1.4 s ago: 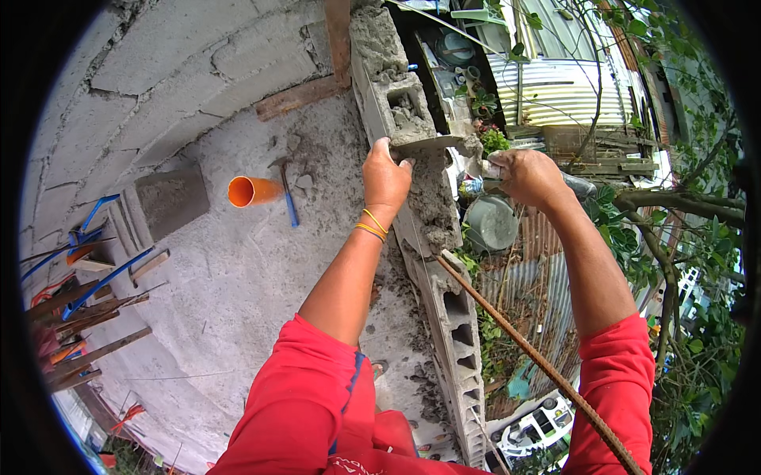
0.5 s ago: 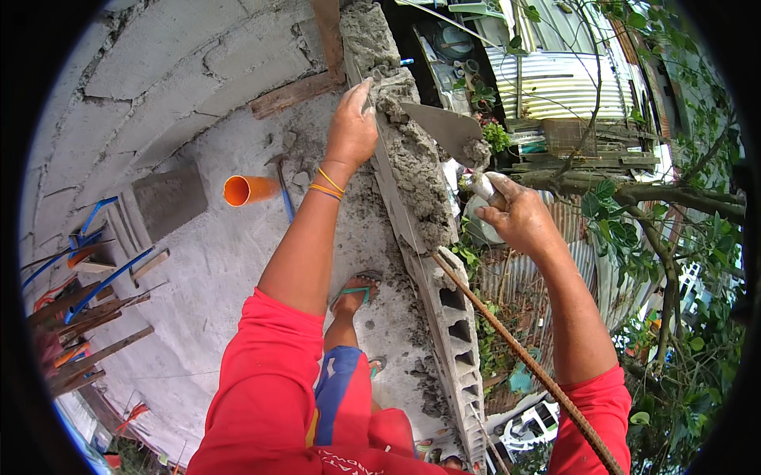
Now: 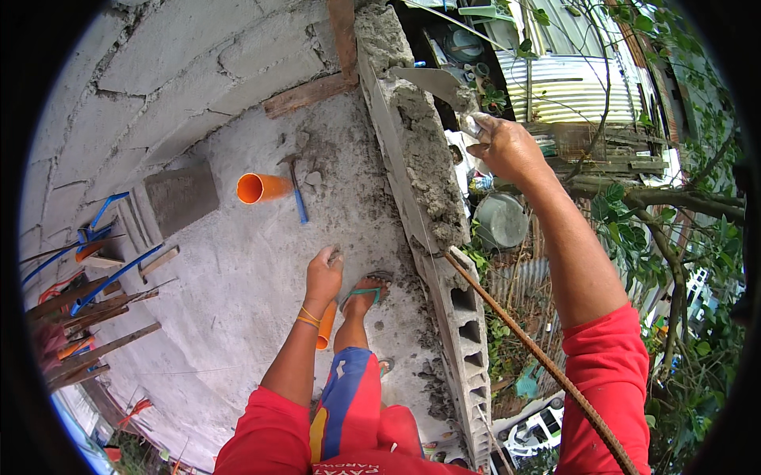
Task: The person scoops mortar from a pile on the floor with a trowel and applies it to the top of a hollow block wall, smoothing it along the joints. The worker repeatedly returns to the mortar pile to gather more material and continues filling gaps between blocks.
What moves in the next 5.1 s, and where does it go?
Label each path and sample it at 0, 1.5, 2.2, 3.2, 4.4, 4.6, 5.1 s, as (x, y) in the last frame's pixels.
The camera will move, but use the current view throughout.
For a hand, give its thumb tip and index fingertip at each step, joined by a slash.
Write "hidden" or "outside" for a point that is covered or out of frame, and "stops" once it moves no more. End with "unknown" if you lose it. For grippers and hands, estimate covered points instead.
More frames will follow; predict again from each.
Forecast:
metal trowel with wooden handle: (460, 101) (503, 303) outside (380, 417) (346, 403) (345, 398) (347, 404)
left hand: (341, 257)/(338, 247) (429, 245)/(424, 226) (380, 450)/(379, 438) (345, 412)/(348, 403) (347, 408)/(349, 396) stops
right hand: (478, 152)/(478, 126) (492, 344)/(510, 318) outside (387, 416)/(385, 413) (355, 400)/(354, 398) (352, 400)/(340, 393) (353, 409)/(348, 397)

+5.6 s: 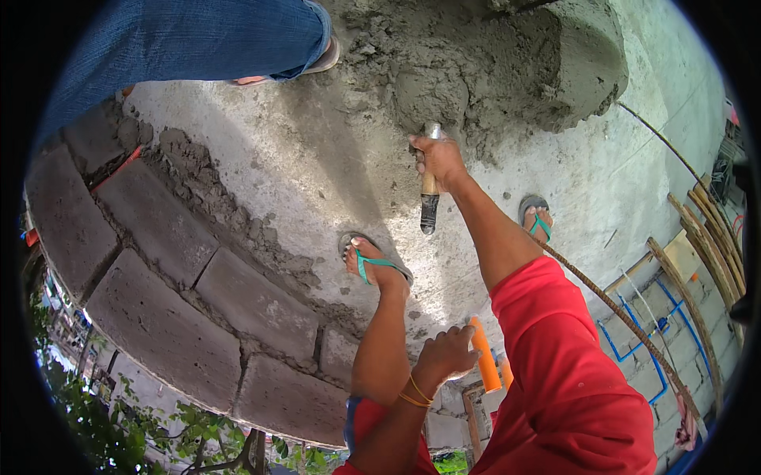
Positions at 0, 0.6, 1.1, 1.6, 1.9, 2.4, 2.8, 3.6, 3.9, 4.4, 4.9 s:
metal trowel with wooden handle: (433, 133) (521, 221) (486, 433) (397, 468) (392, 463) (389, 465) (493, 390) (526, 124) (509, 149) (464, 227) (458, 160)
left hand: (477, 353)/(467, 328) (479, 345)/(466, 324) (449, 432)/(448, 413) (437, 450)/(428, 436) (426, 454)/(417, 438) (427, 449)/(419, 433) (428, 430)/(431, 409) (480, 309)/(479, 295) (467, 304)/(467, 298) (412, 300)/(402, 287) (423, 306)/(414, 295)
right hand: (413, 143)/(423, 147) (491, 252)/(508, 243) (502, 435)/(503, 423) outside/(402, 464) (395, 468)/(380, 462) (408, 474)/(388, 462) (498, 404)/(507, 393) (516, 151)/(531, 138) (503, 149)/(493, 167) (449, 218)/(449, 228) (436, 170)/(470, 165)

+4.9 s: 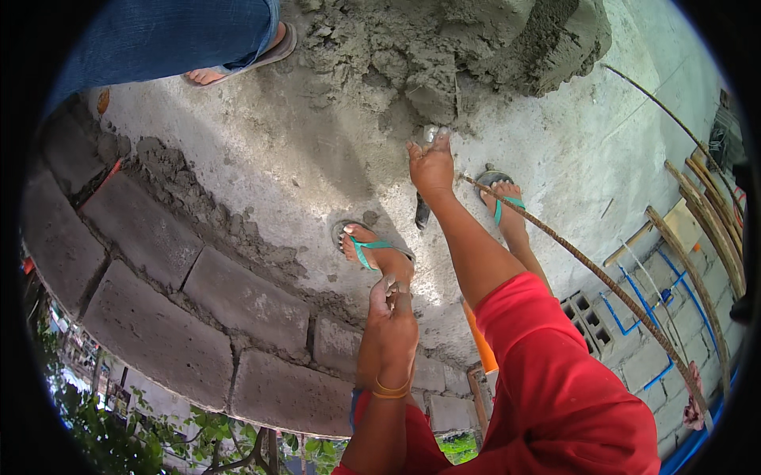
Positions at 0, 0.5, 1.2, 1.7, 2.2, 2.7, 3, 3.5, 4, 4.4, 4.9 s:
metal trowel with wooden handle: (432, 133) (432, 171) (429, 125) (489, 245) (411, 442) (387, 448) (391, 449) (416, 454) (418, 453) (402, 455) (389, 455)
left hand: (402, 289)/(394, 278) (400, 284)/(395, 275) (407, 293)/(401, 283) (438, 366)/(428, 358) (451, 414)/(446, 409) (441, 433)/(437, 416) (449, 424)/(437, 409) (443, 422)/(431, 404) (440, 425)/(430, 415) (438, 429)/(433, 417) (416, 437)/(421, 430)
right hand: (409, 146)/(446, 138) (416, 183)/(417, 195) (410, 143)/(414, 139) (485, 281)/(487, 276) (446, 447)/(436, 435) (397, 457)/(386, 448) (394, 457)/(386, 447) (412, 460)/(405, 455) (416, 457)/(410, 452) (410, 461)/(401, 456) (378, 463)/(380, 457)

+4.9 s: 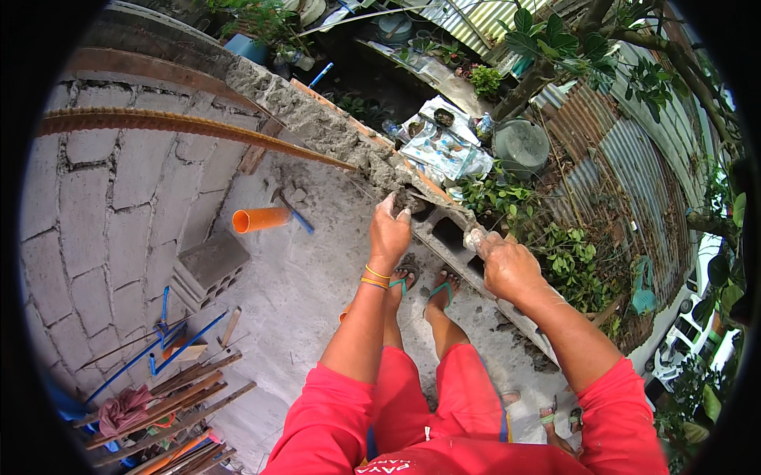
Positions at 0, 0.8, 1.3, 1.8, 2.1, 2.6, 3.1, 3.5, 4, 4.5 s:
metal trowel with wooden handle: (464, 223) (480, 188) (422, 164) (414, 152) (412, 154) (421, 153) (479, 252) (418, 232) (482, 337) (443, 414)
left hand: (402, 208)/(389, 193) (390, 210)/(383, 189) (337, 271)/(336, 258) (349, 259)/(347, 247) (340, 263)/(339, 253) (348, 259)/(346, 251) (377, 236)/(374, 224) (361, 251)/(361, 244) (359, 249)/(361, 244) (418, 307)/(417, 306)
right hand: (491, 264)/(482, 239) (491, 225)/(494, 205) (428, 175)/(438, 177) (422, 165)/(431, 159) (416, 165)/(426, 160) (434, 169)/(441, 160) (472, 279)/(481, 264) (420, 261)/(430, 257) (473, 363)/(479, 361) (421, 423)/(422, 425)

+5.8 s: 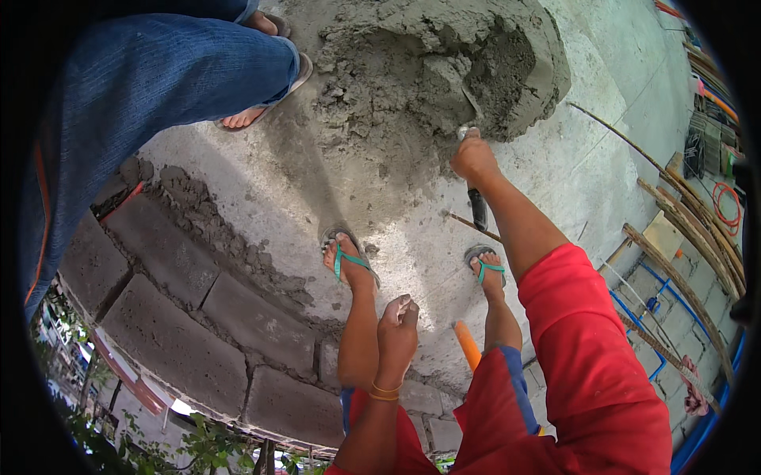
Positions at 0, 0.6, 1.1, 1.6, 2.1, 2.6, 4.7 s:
metal trowel with wooden handle: (468, 128) (432, 170) (442, 149) (424, 164) (419, 160) (445, 179) (365, 463)
left hand: (414, 304)/(411, 298) (404, 281)/(403, 279) (396, 279)/(395, 275) (396, 274)/(396, 272) (387, 275)/(386, 272) (391, 292)/(386, 283) (407, 459)/(398, 444)
right hand: (460, 154)/(471, 141) (425, 182)/(421, 194) (423, 155)/(433, 160) (419, 172)/(420, 186) (401, 173)/(407, 177) (429, 207)/(436, 201) (376, 469)/(359, 463)

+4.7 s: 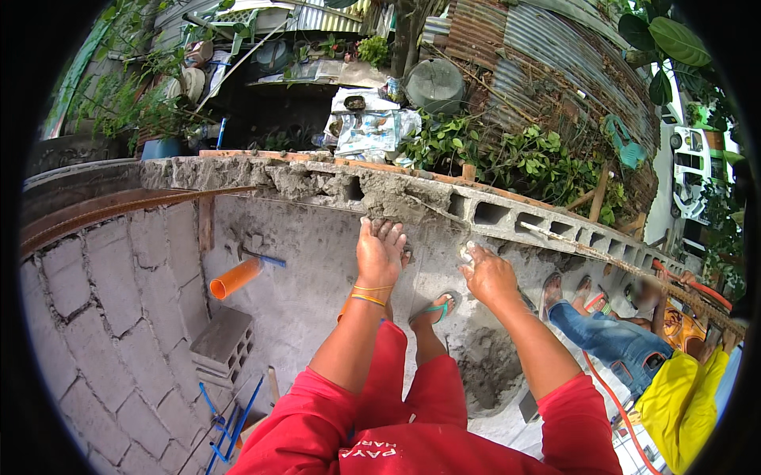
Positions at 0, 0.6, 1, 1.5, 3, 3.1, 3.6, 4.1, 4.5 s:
metal trowel with wooden handle: (461, 232) (478, 243) (421, 275) (416, 289) (436, 255) (468, 272) (483, 368) (504, 391) (490, 359)
left hand: (364, 221)/(384, 220) (371, 224)/(392, 220) (328, 272)/(347, 274) (339, 295)/(346, 298) (338, 246)/(356, 252) (348, 254)/(361, 261) (464, 345)/(464, 336) (482, 362)/(490, 352) (486, 349)/(484, 341)
right hand: (469, 265)/(478, 244) (475, 283)/(484, 268) (433, 283)/(429, 290) (436, 298)/(420, 307) (428, 284)/(443, 269) (449, 291)/(464, 280) (474, 365)/(468, 367) (497, 388)/(496, 391) (493, 353)/(485, 357)

